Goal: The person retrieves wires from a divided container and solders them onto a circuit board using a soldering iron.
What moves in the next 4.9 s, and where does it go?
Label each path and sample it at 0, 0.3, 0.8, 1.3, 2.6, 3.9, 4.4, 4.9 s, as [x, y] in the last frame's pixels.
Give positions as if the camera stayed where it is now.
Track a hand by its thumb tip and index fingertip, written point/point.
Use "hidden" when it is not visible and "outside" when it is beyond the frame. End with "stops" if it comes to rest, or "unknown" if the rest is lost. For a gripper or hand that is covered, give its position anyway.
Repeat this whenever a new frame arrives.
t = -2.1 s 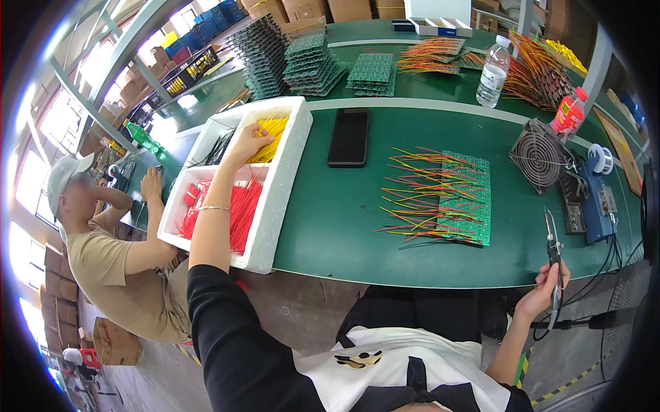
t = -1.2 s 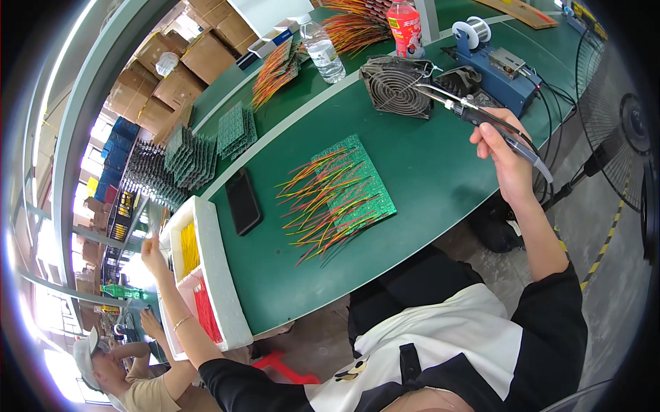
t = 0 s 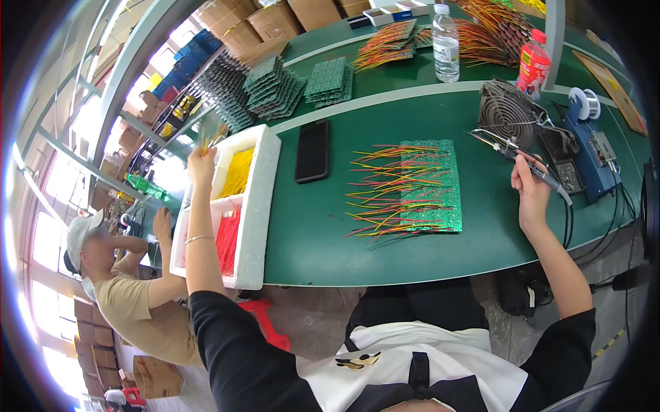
soldering iron: [521, 158] [521, 156] [516, 160] [505, 165] [506, 188] [508, 189] [518, 199] [516, 206]
green circuit board with wires: [430, 185] [430, 185] [429, 216] stops
small bunch of yellow wires: [208, 144] [387, 113] [411, 165] [399, 193] [396, 195] [396, 195] [397, 158] [421, 186]
left hand: [216, 149]/[213, 156] [377, 118]/[373, 116] [408, 161]/[406, 159] [406, 182]/[405, 180] [409, 184]/[409, 182] [409, 185]/[407, 184] [395, 167]/[389, 158] [423, 198]/[422, 195]
right hand: [518, 158]/[516, 155] [516, 152]/[512, 151] [509, 159]/[509, 157] [500, 163]/[500, 162] [506, 184]/[508, 186] [510, 184]/[511, 186] [524, 196]/[523, 201] [518, 205]/[519, 207]

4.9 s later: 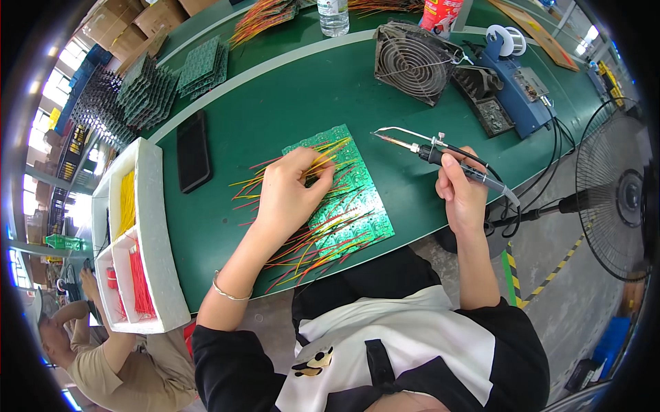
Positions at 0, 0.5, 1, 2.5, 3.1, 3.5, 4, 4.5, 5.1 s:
soldering iron: [441, 159] [433, 173] hidden [459, 176] [444, 196] [441, 198] [440, 197] [452, 191] [481, 191]
small bunch of yellow wires: [320, 159] [322, 171] [324, 175] [328, 198] [337, 217] [336, 219] [335, 218] [334, 217] [356, 262]
left hand: [326, 172]/[323, 170] [326, 173]/[330, 165] [326, 175]/[332, 165] [338, 186]/[338, 182] [341, 195]/[342, 191] [340, 196]/[342, 191] [340, 195]/[341, 191] [340, 195]/[341, 190] [355, 238]/[343, 224]
right hand: [444, 158]/[445, 160] [434, 170]/[435, 169] unknown

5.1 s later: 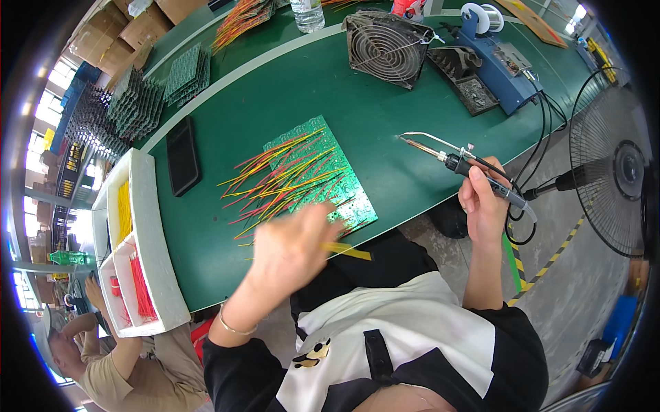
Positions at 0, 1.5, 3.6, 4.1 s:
soldering iron: [466, 170] [421, 175] [418, 179] [461, 164]
small bunch of yellow wires: [340, 249] [310, 178] [309, 180] [289, 180]
left hand: [338, 225]/[324, 213] [301, 187]/[303, 182] [299, 186]/[300, 185] [287, 186]/[279, 173]
right hand: [474, 167]/[472, 168] [425, 175]/[426, 173] [420, 178]/[423, 179] [475, 163]/[468, 165]

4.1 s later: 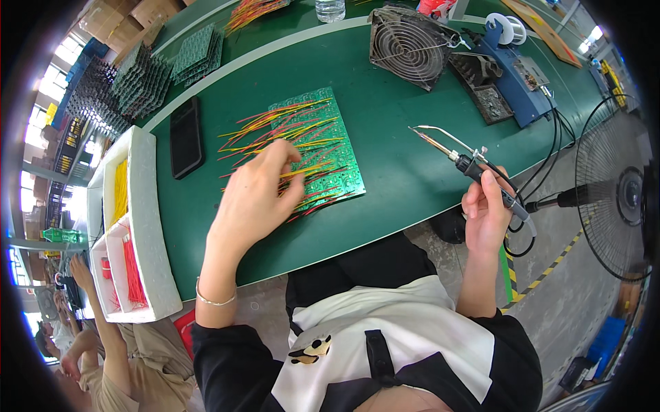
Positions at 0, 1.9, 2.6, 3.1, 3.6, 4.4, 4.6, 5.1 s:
soldering iron: [474, 172] [428, 183] [428, 183] [427, 182] [428, 181] [438, 179] [440, 178] [527, 158]
small bunch of yellow wires: [299, 172] [310, 180] stops
left hand: [297, 177]/[290, 163] [314, 176]/[313, 173] stops
right hand: [488, 172]/[481, 173] [431, 182]/[434, 183] stops

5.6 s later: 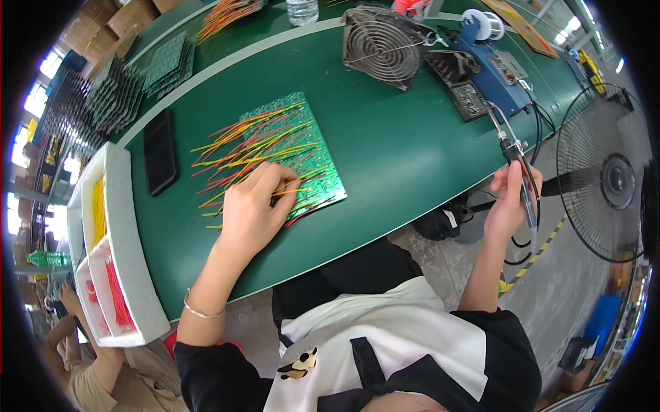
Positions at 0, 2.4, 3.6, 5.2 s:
soldering iron: [518, 165] [449, 166] [407, 164] [398, 164]
small bunch of yellow wires: [287, 192] [290, 192] [292, 162] [307, 178]
left hand: [291, 185]/[287, 181] [295, 187]/[291, 183] [296, 152]/[296, 148] [295, 157]/[299, 149]
right hand: [518, 163]/[516, 164] [461, 166]/[462, 170] [407, 156]/[411, 161] [398, 158]/[402, 162]

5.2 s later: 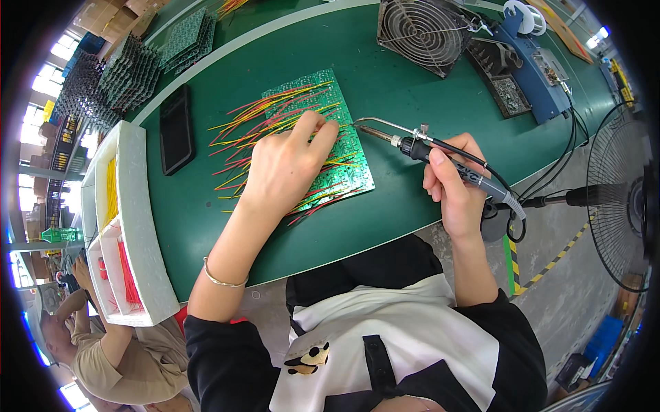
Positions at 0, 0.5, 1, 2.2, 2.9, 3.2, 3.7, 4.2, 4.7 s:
soldering iron: [433, 158] [432, 158] hidden hidden [489, 149] [514, 150] [474, 144] [450, 179] [446, 180]
green circuit board with wires: [321, 136] [321, 136] [321, 136] [321, 136] [320, 137] [312, 118] stops
small bunch of yellow wires: [332, 163] [331, 164] [331, 165] [333, 165] [330, 196] [315, 158] [333, 137] [344, 160] [344, 159]
left hand: [320, 140]/[325, 131] [321, 140]/[326, 132] [323, 141]/[327, 132] [320, 144]/[327, 132] [343, 209]/[321, 180] [331, 174]/[306, 151] [329, 166]/[323, 163] [332, 167]/[328, 167] [331, 169]/[328, 168]

